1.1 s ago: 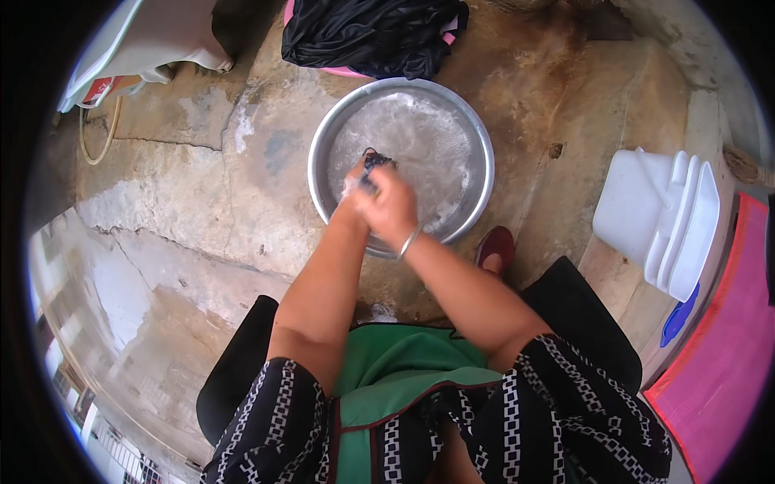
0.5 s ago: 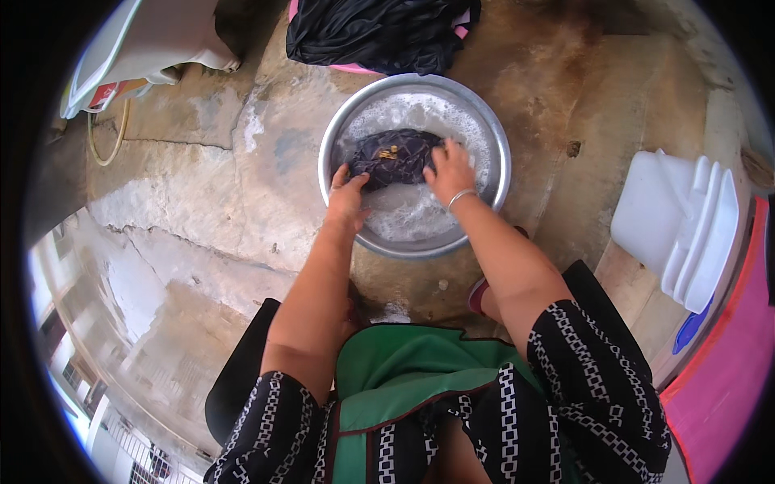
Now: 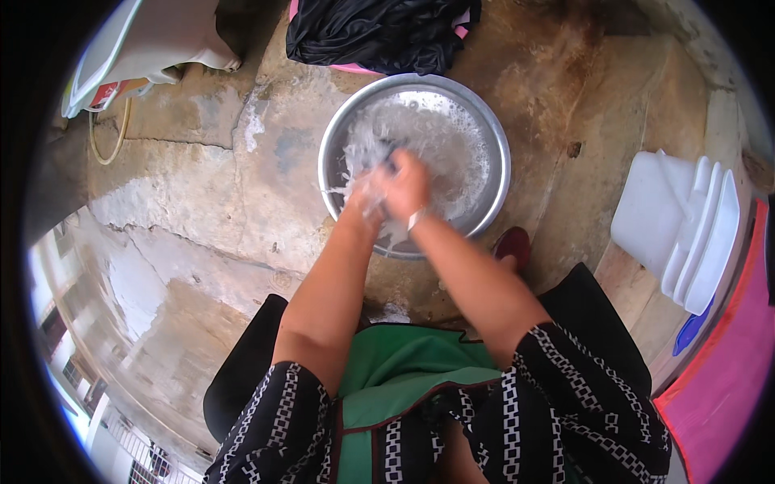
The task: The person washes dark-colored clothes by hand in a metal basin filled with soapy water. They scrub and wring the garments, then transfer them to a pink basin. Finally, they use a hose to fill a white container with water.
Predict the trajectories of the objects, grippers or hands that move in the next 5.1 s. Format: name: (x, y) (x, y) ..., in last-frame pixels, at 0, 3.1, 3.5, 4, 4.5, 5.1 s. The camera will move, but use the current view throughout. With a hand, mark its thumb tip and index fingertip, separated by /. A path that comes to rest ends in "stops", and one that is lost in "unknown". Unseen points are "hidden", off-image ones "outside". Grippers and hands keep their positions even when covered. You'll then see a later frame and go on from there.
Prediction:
small dark cloth with gold pattern: (387, 157) (367, 189) (398, 191) (400, 204) (389, 229) (414, 291)
left hand: (380, 159)/(394, 163) (377, 166)/(393, 163) (376, 165)/(388, 164) (402, 156)/(414, 170) (367, 182)/(416, 183) (440, 324)/(448, 270)
right hand: (372, 180)/(382, 177) (356, 193)/(364, 175) (397, 159)/(409, 163) (403, 208)/(400, 198) (397, 261)/(389, 213) (440, 255)/(406, 253)

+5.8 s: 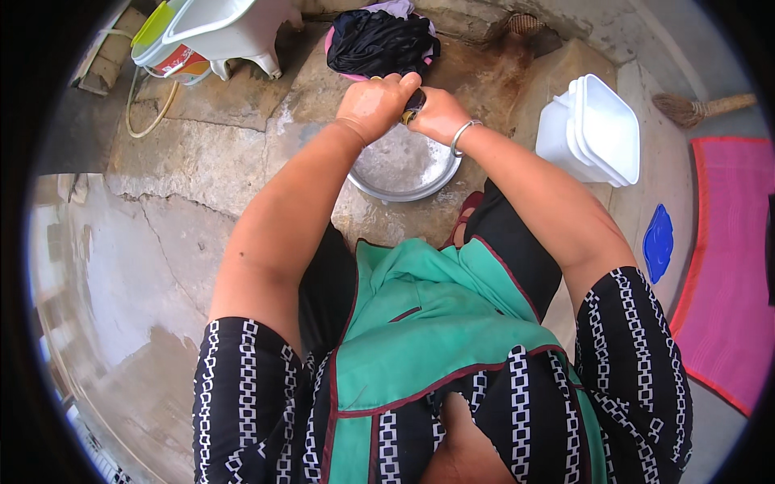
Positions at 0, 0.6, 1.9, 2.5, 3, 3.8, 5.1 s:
small dark cloth with gold pattern: (409, 104) (335, 155) (403, 117) (364, 186) (385, 147) (478, 144) (369, 134)
round metal basin: (403, 155) (394, 145) (416, 132) (405, 151) (406, 143) (444, 92) (382, 128)
left hand: (396, 98)/(407, 85) (348, 164)/(340, 170) (415, 132)/(405, 124) (379, 193)/(372, 192) (402, 163)/(396, 154) (492, 163)/(487, 143) (356, 60)/(354, 68)
right hand: (401, 114)/(406, 111) (438, 167)/(449, 165) (439, 182)/(440, 186) (435, 187)/(440, 186) (432, 193)/(434, 197) (402, 153)/(400, 152) (396, 40)/(409, 22)

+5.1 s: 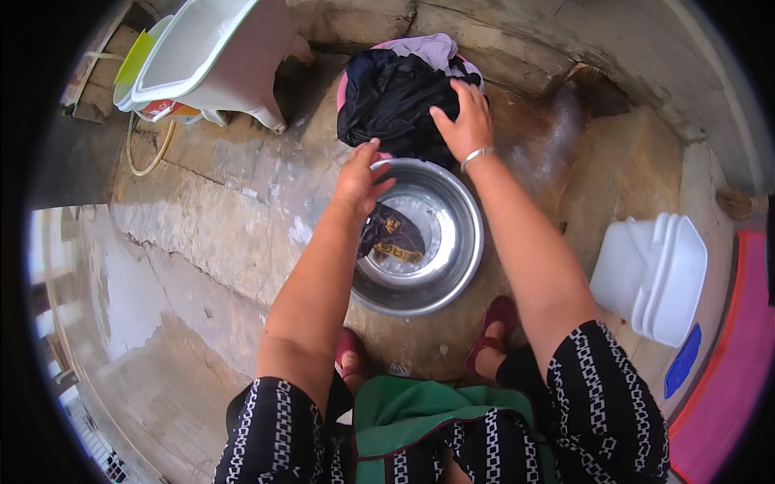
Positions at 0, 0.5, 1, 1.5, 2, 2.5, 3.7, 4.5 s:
large black garment: (397, 106) (398, 153) (381, 327) stops
navy blue garment: hidden (380, 83) (378, 91) (363, 116) (356, 256) (354, 231) (364, 247) (330, 274)
lilac garment: (430, 51) (430, 51) (432, 70) (415, 109) (408, 236) (400, 265) (413, 279) (418, 295)
left hand: (377, 141)/(375, 143) (356, 152)/(383, 156) (389, 136)/(356, 120) (375, 164)/(370, 142) (358, 286)/(363, 267) (369, 237)/(337, 217) (378, 285)/(376, 272) (391, 325)/(385, 306)
right hand: (435, 110)/(454, 82) (401, 190)/(405, 171) (436, 105)/(451, 84) (424, 157)/(421, 148) (420, 303)/(415, 292) (398, 295)/(396, 285) (399, 229)/(402, 202) (393, 313)/(385, 295)

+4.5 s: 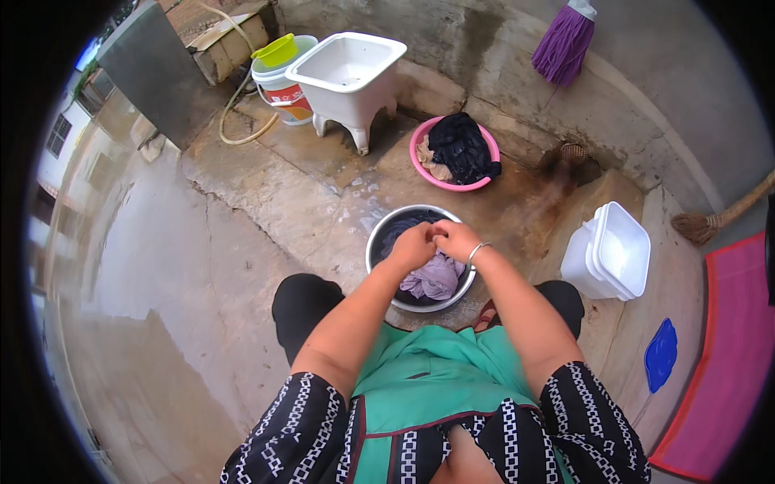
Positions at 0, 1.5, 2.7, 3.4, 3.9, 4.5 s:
white plastic sink tub with legs: (348, 75) (331, 78) (343, 66) (345, 67) (344, 61) (343, 56)
small grey drain plug: hidden hidden (344, 85) (353, 83) (352, 65) (364, 66)
left hand: (435, 242)/(432, 234) (374, 219)/(373, 215) (301, 104)/(306, 105) (304, 102)/(311, 101) (303, 98)/(309, 98) (299, 98)/(308, 99)
right hand: (436, 239)/(432, 233) (349, 108)/(353, 98) (330, 98)/(337, 99) (353, 95)/(365, 90) (351, 79)/(361, 73) (364, 83)/(369, 72)

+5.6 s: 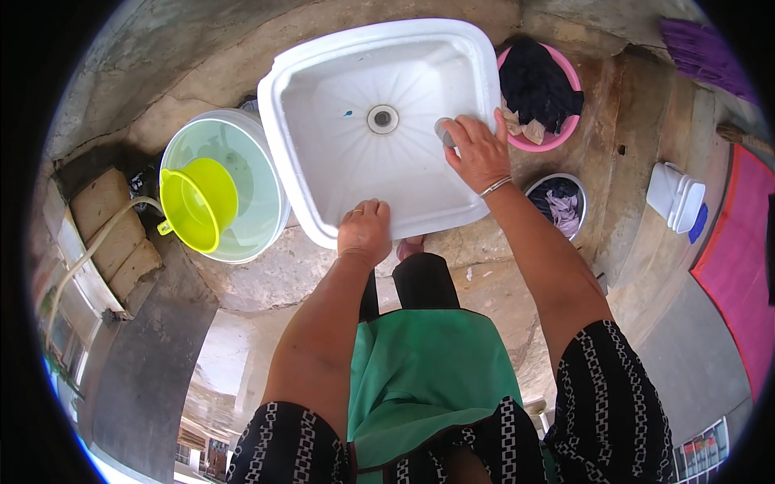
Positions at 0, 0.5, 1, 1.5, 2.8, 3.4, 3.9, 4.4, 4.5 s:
white plastic sink tub with legs: (383, 127) (378, 132) (377, 130) (377, 122) (375, 144) stops
small grey drain plug: (446, 131) (400, 135) (381, 119) (382, 115) hidden hidden hidden hidden hidden
beige rubber hose: (143, 200) (143, 200) (143, 200) (143, 200) (264, 241) (164, 300) (90, 385) (73, 364) (71, 362)
left hand: (379, 228)/(381, 210) (383, 225)/(386, 211) (389, 223)/(388, 209) (392, 220)/(392, 209) (259, 249)/(258, 242) (211, 336)/(208, 322) unknown
right hand: (453, 145)/(448, 125) (402, 142)/(409, 123) (390, 126)/(396, 111) (386, 121)/(391, 125) (278, 212)/(288, 205) (166, 326)/(167, 321) unknown

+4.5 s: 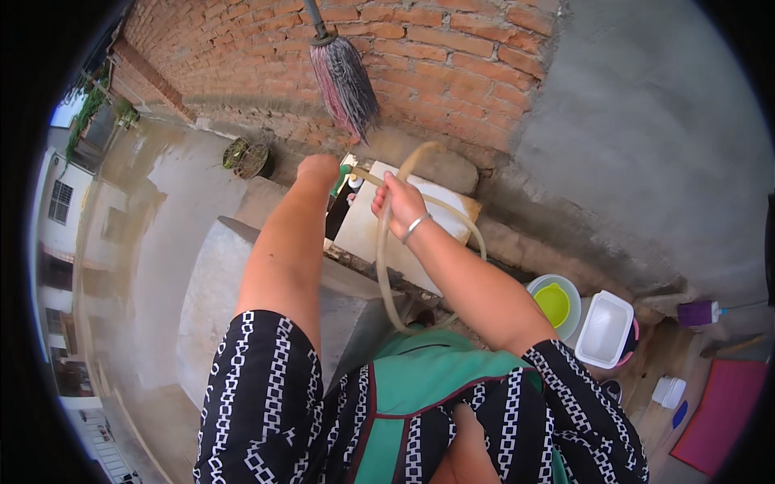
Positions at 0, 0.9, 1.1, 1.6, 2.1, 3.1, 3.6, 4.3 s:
beige rubber hose: (383, 236) (533, 357) (547, 388) (550, 398) (561, 391) (568, 400) (570, 398) (567, 404)
green tap handle: (329, 166) (352, 189) (357, 195) stops
left hand: (331, 170)/(329, 171) (312, 152)/(304, 162) (385, 181)/(382, 174) (543, 382)/(543, 376) (559, 404)/(544, 402) (566, 411)/(563, 402) (568, 400)/(566, 391) (564, 407)/(562, 399)
right hand: (387, 173)/(383, 186) (592, 332)/(586, 333) (599, 375)/(591, 376) (604, 386)/(595, 385) (602, 386)/(593, 381) (611, 400)/(605, 394) (611, 398)/(605, 392) (605, 407)/(599, 402)

